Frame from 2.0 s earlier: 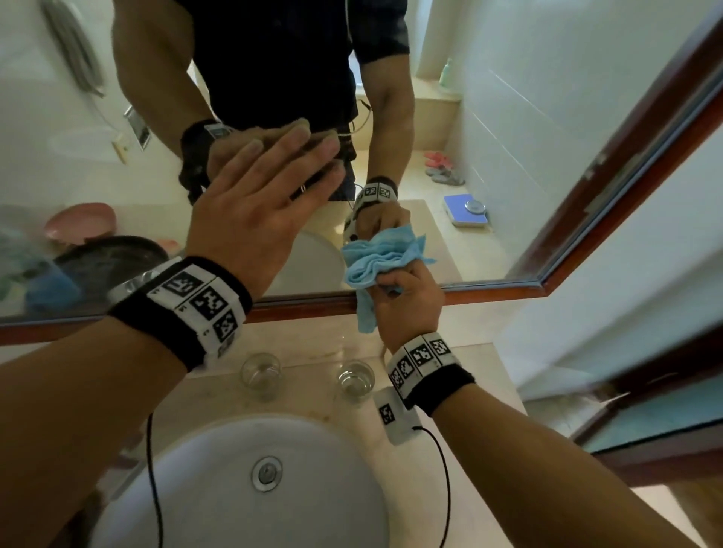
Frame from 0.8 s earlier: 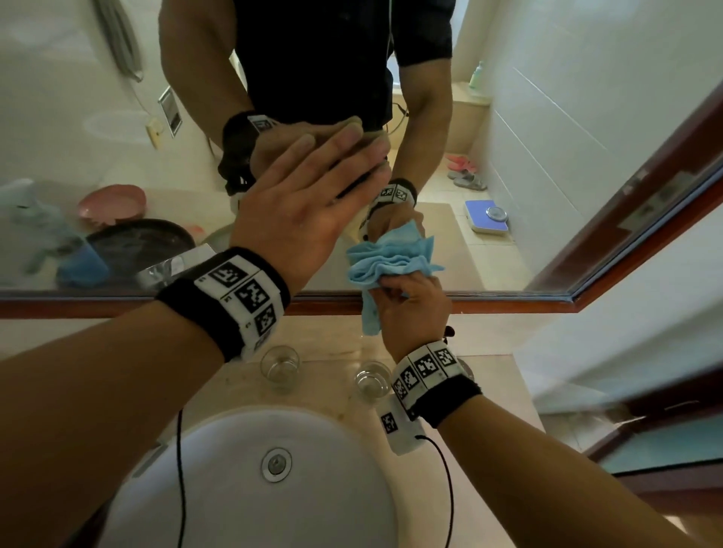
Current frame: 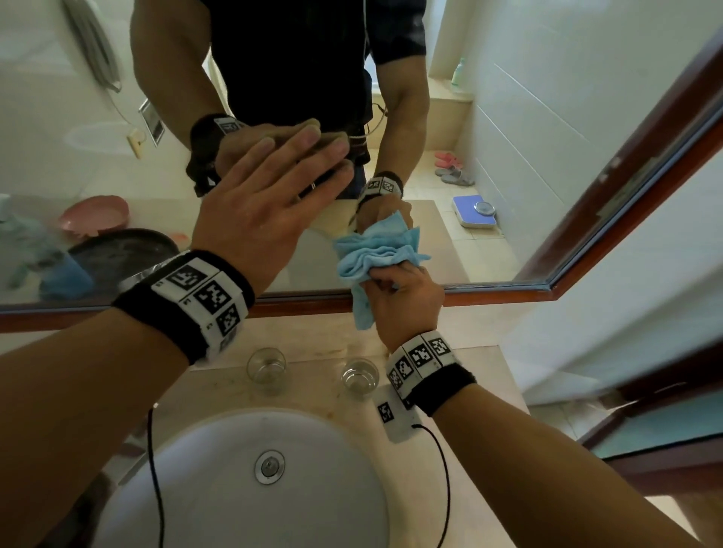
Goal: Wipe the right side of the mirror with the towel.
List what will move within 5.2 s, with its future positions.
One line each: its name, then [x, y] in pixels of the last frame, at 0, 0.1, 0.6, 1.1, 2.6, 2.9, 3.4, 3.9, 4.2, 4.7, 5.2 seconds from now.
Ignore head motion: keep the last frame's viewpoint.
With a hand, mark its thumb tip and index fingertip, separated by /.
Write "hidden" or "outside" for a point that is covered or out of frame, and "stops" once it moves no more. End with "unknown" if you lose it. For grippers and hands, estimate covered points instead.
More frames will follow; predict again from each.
light blue towel: [376, 264] [394, 264] [385, 262] [257, 270] [249, 271] [195, 276] [255, 270] [319, 265] [235, 267] [176, 260] [284, 263]
left hand: [300, 196]/[340, 154] [299, 198]/[334, 154] [210, 197]/[224, 147] [186, 196]/[209, 144] [119, 193]/[148, 149] [93, 177]/[148, 152] [136, 201]/[151, 152] [148, 207]/[153, 151] [122, 195]/[149, 149] [134, 210]/[147, 153] [139, 202]/[155, 153]
right hand: [359, 282]/[366, 274] [376, 278]/[384, 272] [367, 278]/[378, 274] [237, 290]/[247, 284] [234, 293]/[239, 290] [181, 298]/[183, 294] [241, 292]/[246, 287] [302, 285]/[310, 281] [223, 290]/[226, 287] [138, 292]/[136, 291] [268, 287]/[272, 281]

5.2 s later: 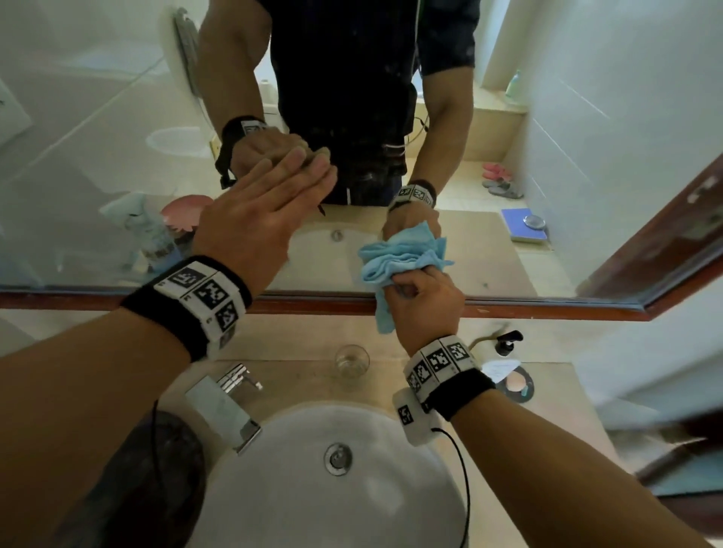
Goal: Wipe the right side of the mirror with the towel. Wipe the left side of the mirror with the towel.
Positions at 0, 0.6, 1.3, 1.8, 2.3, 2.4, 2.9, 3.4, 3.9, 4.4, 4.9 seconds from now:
light blue towel: [399, 267] [334, 261] [326, 238] [328, 252] [325, 253] [321, 250] [225, 262] [253, 270] [232, 276] [144, 273] [206, 271]
left hand: [305, 206]/[324, 165] [273, 239]/[299, 191] [321, 274]/[325, 255] [319, 260]/[320, 239] [319, 278]/[319, 240] [307, 282]/[311, 243] [236, 281]/[194, 246] [273, 276]/[213, 260] [242, 267]/[183, 267] [149, 264]/[111, 270] [222, 273]/[157, 272]
right hand: [382, 288]/[387, 283] [315, 281]/[322, 278] [327, 288]/[325, 266] [349, 201]/[349, 133] [322, 205]/[346, 106] [336, 200]/[350, 104] [322, 211]/[319, 115] [316, 206]/[304, 119] [315, 211]/[284, 127] [256, 215]/[217, 126] [275, 211]/[244, 134]

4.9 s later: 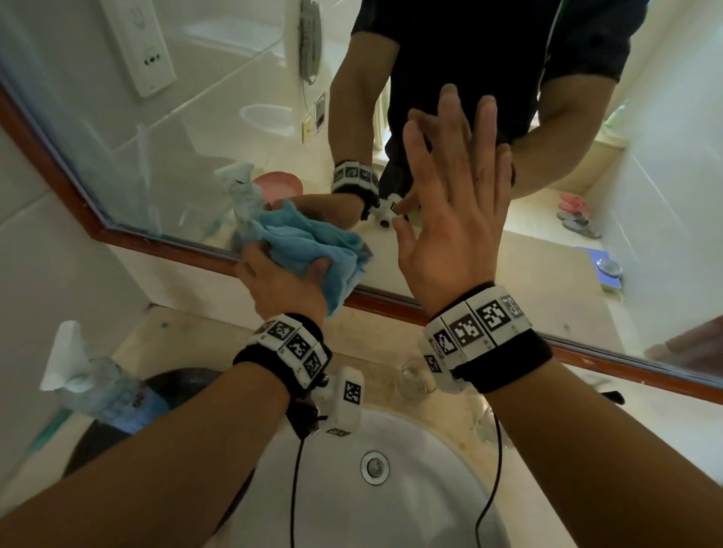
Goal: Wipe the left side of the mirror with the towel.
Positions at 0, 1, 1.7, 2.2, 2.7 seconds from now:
light blue towel: [313, 253] [276, 245] [203, 225] [206, 226] [168, 217]
left hand: [328, 258]/[268, 244] [290, 239]/[251, 241] [208, 214]/[174, 215] [212, 213]/[179, 216] [171, 209]/[147, 215]
right hand: [417, 210]/[422, 123] [394, 209]/[383, 100] [334, 181]/[357, 90] [273, 169]/[224, 61] [261, 171]/[221, 67]

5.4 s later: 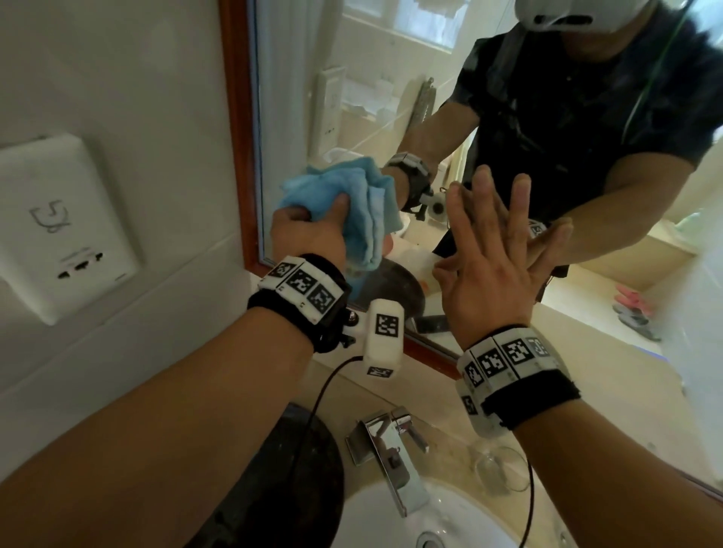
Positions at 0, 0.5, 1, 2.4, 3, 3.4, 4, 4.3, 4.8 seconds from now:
light blue towel: [337, 211] [303, 230] [278, 247] [282, 167] [280, 164] [285, 164] [283, 71] outside [282, 58]
left hand: [348, 191]/[324, 206] [302, 212]/[284, 227] [274, 250]/[268, 263] [296, 188]/[273, 144] [298, 183]/[277, 148] [297, 190]/[269, 140] [296, 110]/[269, 35] outside [294, 94]/[274, 15]
right hand: [444, 259]/[461, 185] [437, 253]/[459, 185] [400, 242]/[425, 159] [430, 222]/[441, 133] [400, 191]/[435, 81] [397, 192]/[437, 74] [396, 132]/outside [426, 95]/outside [411, 93]/outside

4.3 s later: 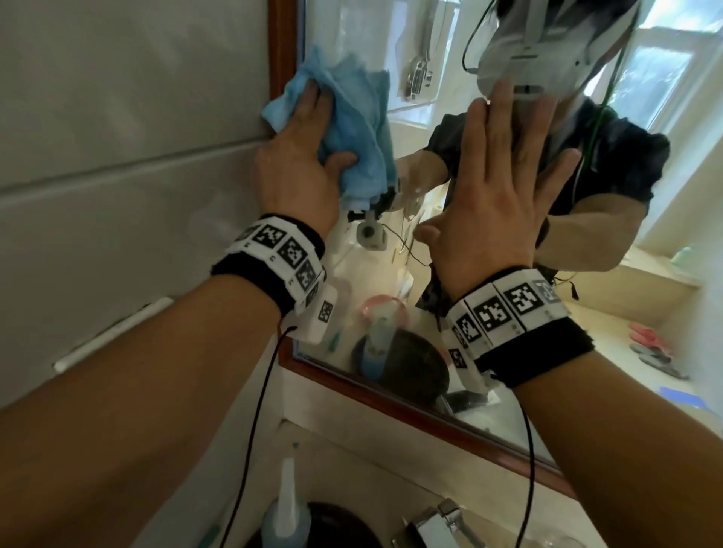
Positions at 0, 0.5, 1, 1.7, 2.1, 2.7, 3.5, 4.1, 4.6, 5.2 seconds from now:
light blue towel: [330, 130] [325, 200] [322, 221] [333, 98] outside [339, 12] [334, 44] outside [326, 164] [322, 236]
left hand: [348, 152]/[322, 87] [334, 225]/[318, 172] [332, 245]/[315, 199] [344, 124]/[321, 60] outside [355, 20]/outside [339, 61]/outside outside [339, 183]/[323, 128] [335, 257]/[314, 218]
right hand: [450, 221]/[488, 106] [438, 222]/[485, 110] [447, 212]/[485, 109] [416, 174]/[503, 39] [439, 139]/outside [436, 139]/outside [430, 136]/outside [430, 145]/outside [433, 142]/[523, 4] [429, 150]/[518, 16]

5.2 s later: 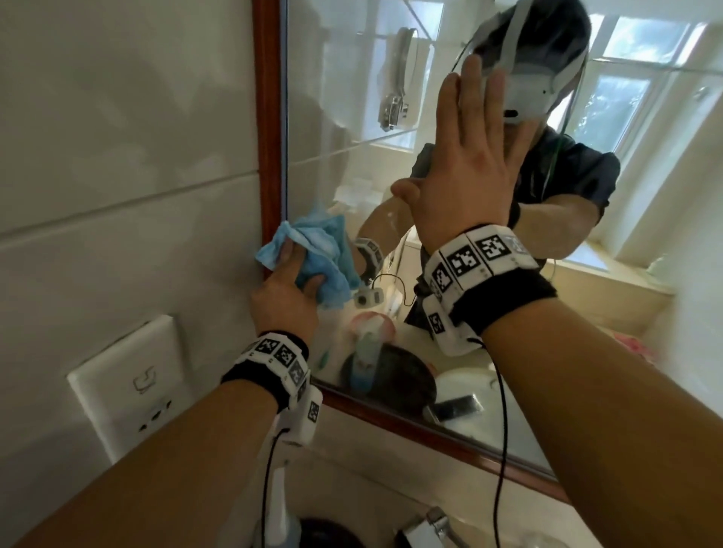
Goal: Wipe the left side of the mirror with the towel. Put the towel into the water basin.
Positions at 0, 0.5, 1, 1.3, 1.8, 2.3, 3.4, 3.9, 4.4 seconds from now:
light blue towel: [307, 258] [309, 328] [309, 367] [328, 376] [400, 401] [431, 419] [446, 524] outside outside
left hand: [319, 276]/[299, 241] [319, 336]/[296, 321] [305, 372]/[295, 372] [324, 379]/[316, 384] [385, 402]/[369, 399] [439, 415]/[423, 420] outside/[411, 485] outside outside
right hand: [397, 182]/[459, 77] [398, 182]/[459, 85] [403, 221]/[449, 151] [417, 233]/[451, 168] [492, 284]/[501, 222] [493, 398]/[492, 357] [493, 514]/[462, 493] outside outside

